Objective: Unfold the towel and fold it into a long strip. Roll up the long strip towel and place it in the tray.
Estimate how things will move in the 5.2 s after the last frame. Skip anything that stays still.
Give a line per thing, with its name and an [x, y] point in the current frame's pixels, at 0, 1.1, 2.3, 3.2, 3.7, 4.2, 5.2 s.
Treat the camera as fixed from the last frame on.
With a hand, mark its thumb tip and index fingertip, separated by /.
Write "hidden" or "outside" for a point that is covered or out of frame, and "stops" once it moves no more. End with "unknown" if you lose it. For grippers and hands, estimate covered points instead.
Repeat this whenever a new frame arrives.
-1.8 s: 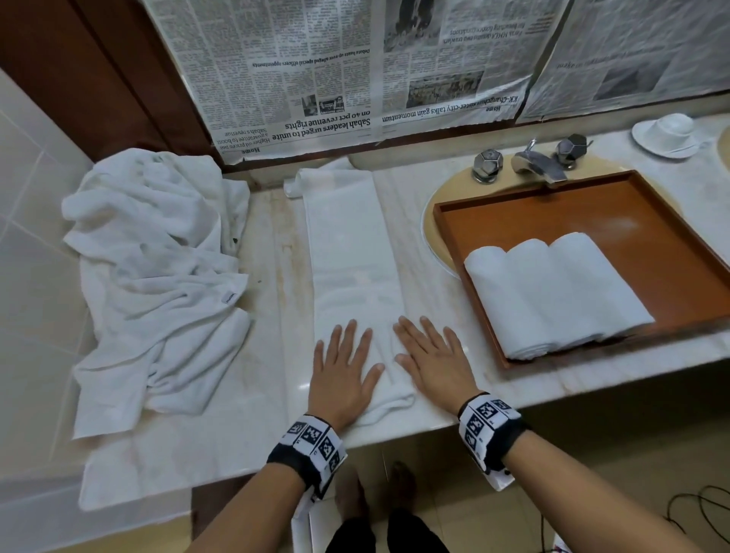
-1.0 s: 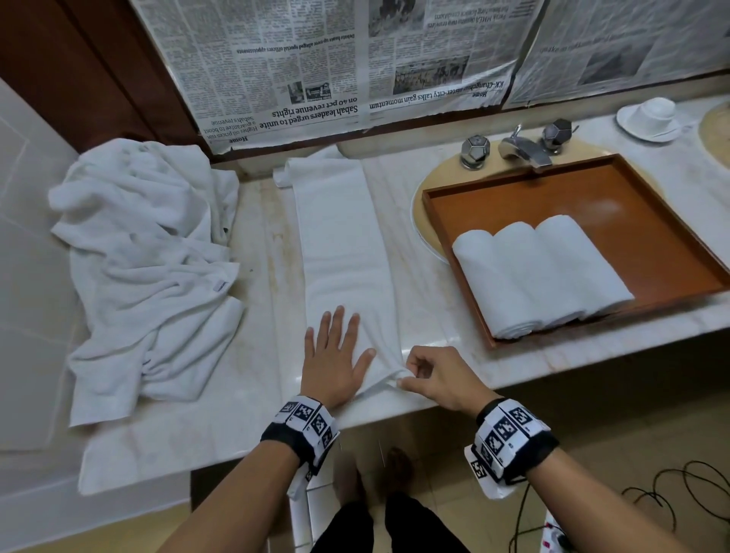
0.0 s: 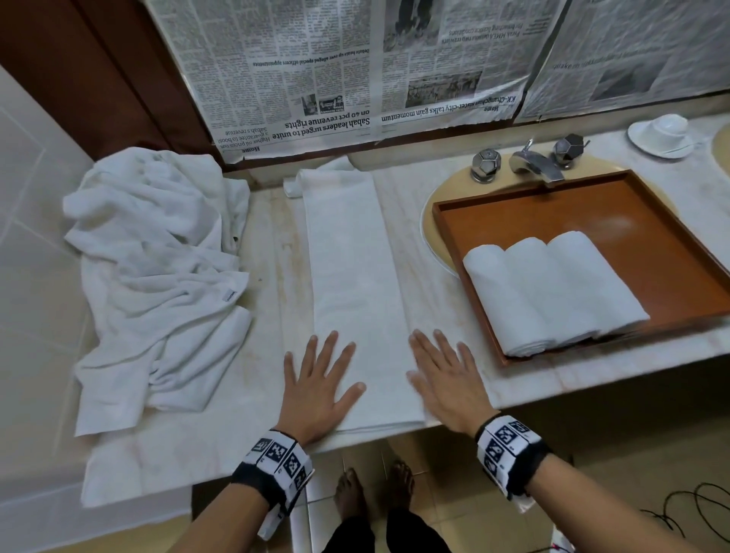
white hand towel: [358, 299] [358, 299] [358, 288] [357, 289] [357, 286] [359, 281] [360, 278]
left hand: [358, 382]/[350, 343] [352, 325]/[335, 300] [367, 408]/[363, 391] [354, 392]/[359, 384] [339, 367]/[341, 371] [352, 372]/[351, 365] [355, 367]/[347, 355]
right hand: [416, 370]/[416, 335] [368, 328]/[372, 304] [402, 380]/[404, 376] [411, 402]/[412, 387] [405, 359]/[399, 345] [416, 377]/[403, 368] [400, 350]/[400, 343]

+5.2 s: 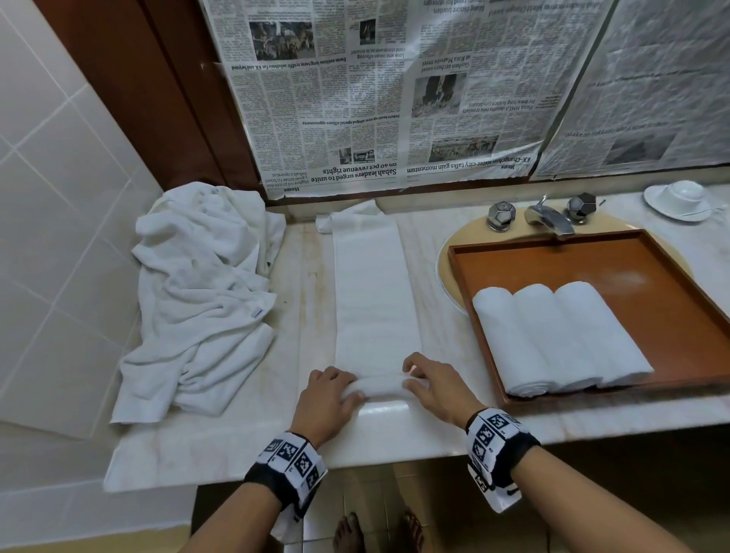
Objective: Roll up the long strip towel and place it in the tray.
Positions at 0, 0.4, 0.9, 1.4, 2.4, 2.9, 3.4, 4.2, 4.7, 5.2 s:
white hand towel: [374, 308] [374, 310] [374, 315] [374, 313] [371, 314] [371, 312] [373, 312] [373, 318] [371, 322] [375, 333]
left hand: [362, 390]/[356, 378] [363, 379]/[355, 379] [371, 400]/[370, 387] [379, 402]/[368, 393] [379, 410]/[368, 388] [374, 390]/[364, 376] [374, 380]/[362, 370] [372, 378]/[356, 381] [379, 389]/[367, 379] [371, 407]/[361, 381]
right hand: [406, 378]/[406, 372] [405, 401]/[403, 383] [409, 390]/[403, 378] [399, 396]/[402, 383] [396, 390]/[399, 381] [393, 395]/[398, 381] [393, 393]/[401, 381] [387, 411]/[392, 386] [393, 391]/[401, 380] [391, 395]/[395, 382]

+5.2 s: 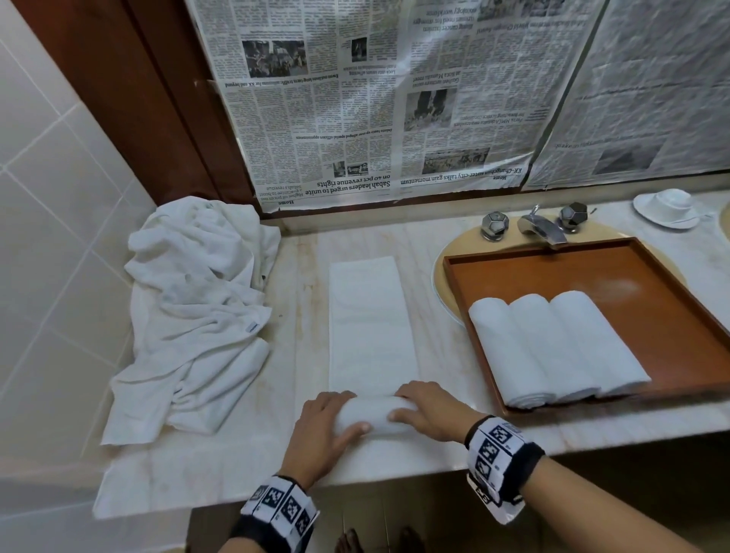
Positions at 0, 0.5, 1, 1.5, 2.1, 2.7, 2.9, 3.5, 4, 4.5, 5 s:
white hand towel: [372, 347] [370, 343] [366, 343] [364, 350] [363, 356] [359, 361] [364, 362] [364, 369] [367, 384] [366, 387] [373, 402]
left hand: [369, 424]/[358, 396] [371, 426]/[356, 387] [370, 411]/[351, 385] [366, 400]/[355, 383] [359, 390]/[354, 387] [371, 410]/[360, 392] [370, 404]/[354, 381] [374, 414]/[355, 372] [374, 419]/[358, 388] [370, 398]/[361, 375] [372, 426]/[364, 374]
right hand: [389, 410]/[393, 396] [384, 406]/[389, 385] [386, 406]/[387, 378] [386, 426]/[388, 387] [385, 435]/[385, 387] [384, 413]/[391, 372] [383, 410]/[388, 380] [376, 407]/[377, 371] [382, 424]/[384, 384] [384, 436]/[387, 384] [379, 402]/[386, 371]

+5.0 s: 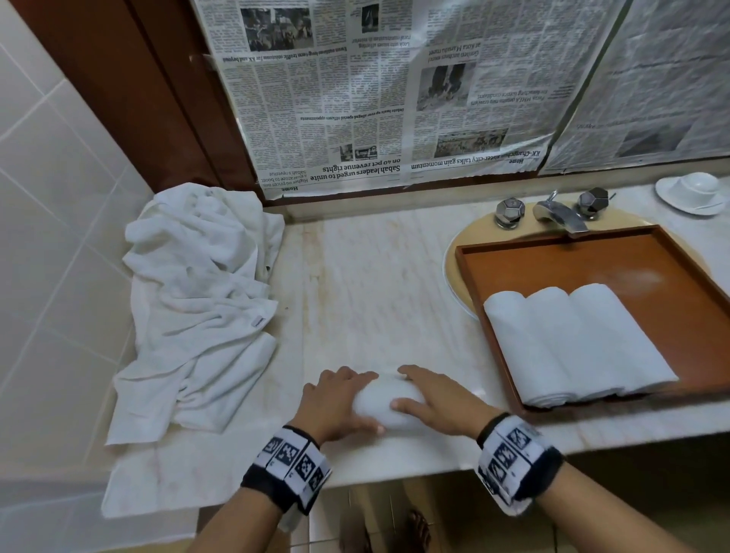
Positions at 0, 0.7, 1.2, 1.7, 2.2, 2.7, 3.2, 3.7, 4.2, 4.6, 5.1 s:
white hand towel: [386, 400] [391, 411] [403, 414] [500, 372] [649, 328] [646, 337] [633, 344] [635, 336] [642, 320] [654, 327] [654, 327]
left hand: [385, 425]/[375, 371] [383, 444]/[372, 395] [388, 451]/[386, 410] [494, 395]/[510, 351] [682, 326]/[675, 294] [669, 318]/[670, 298] [657, 313]/[658, 299] [659, 304]/[648, 283] [623, 296]/[619, 274] [485, 307]/[478, 279] [300, 335]/[293, 305]
right hand: [392, 402]/[399, 367] [401, 441]/[412, 404] [414, 445]/[425, 407] [526, 406]/[536, 358] [711, 354]/[718, 321] [694, 344]/[700, 337] [677, 347]/[677, 348] [682, 343]/[683, 357] [676, 322]/[698, 299] [543, 316]/[562, 278] [345, 330]/[363, 286]

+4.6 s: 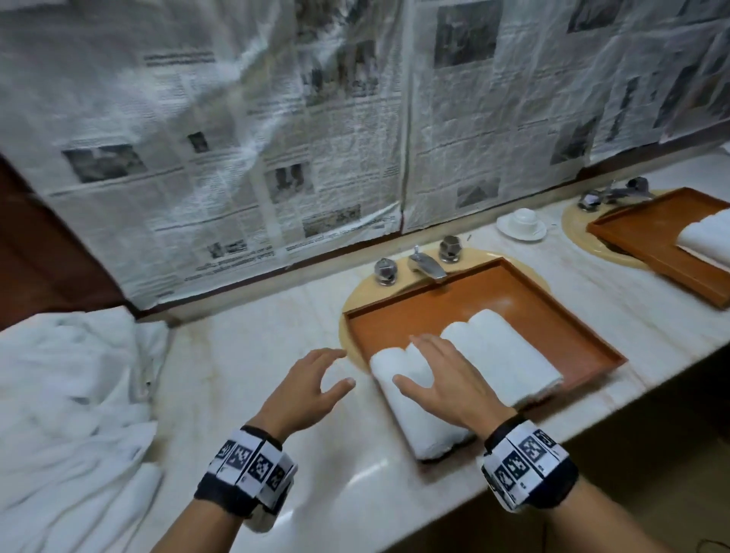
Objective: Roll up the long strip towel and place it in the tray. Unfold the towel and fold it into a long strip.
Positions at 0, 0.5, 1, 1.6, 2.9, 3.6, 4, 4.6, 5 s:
white hand towel: [74, 490] [74, 490] [74, 490] [42, 545] outside outside outside outside outside
left hand: [352, 378]/[346, 349] [158, 469]/[155, 432] [82, 492]/[68, 466] [56, 512]/[60, 509] outside/[84, 548] outside outside outside outside
right hand: [396, 375]/[410, 332] [206, 448]/[228, 390] [125, 451]/[130, 407] [119, 481]/[106, 461] [167, 549]/[176, 508] [307, 548]/[299, 538] outside/[309, 550] outside [311, 532]/[307, 528]

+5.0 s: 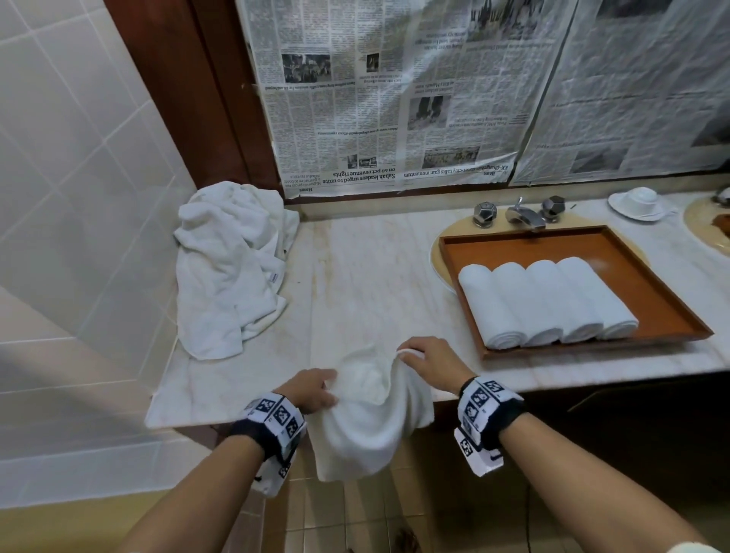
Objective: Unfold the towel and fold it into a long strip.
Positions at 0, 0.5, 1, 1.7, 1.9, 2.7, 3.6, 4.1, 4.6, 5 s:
white hand towel: [367, 416] [375, 436] [373, 411] [369, 379] [372, 378] [375, 318] [346, 283] [361, 264] [365, 282] [360, 281]
left hand: [337, 399]/[338, 372] [339, 402]/[350, 405] [312, 356]/[315, 362] [293, 310]/[286, 327] [295, 309]/[291, 324] [269, 219]/[268, 222] [270, 179]/[268, 181] [296, 195]/[297, 195] [306, 223]/[307, 226] [341, 239]/[335, 235]
right hand: [403, 354]/[398, 354] [407, 376]/[406, 380] [427, 339]/[429, 347] [440, 309]/[439, 310] [444, 310]/[447, 312] [463, 216]/[465, 214] [432, 168]/[436, 175] [416, 185]/[418, 189] [408, 212]/[408, 216] [370, 232]/[375, 227]

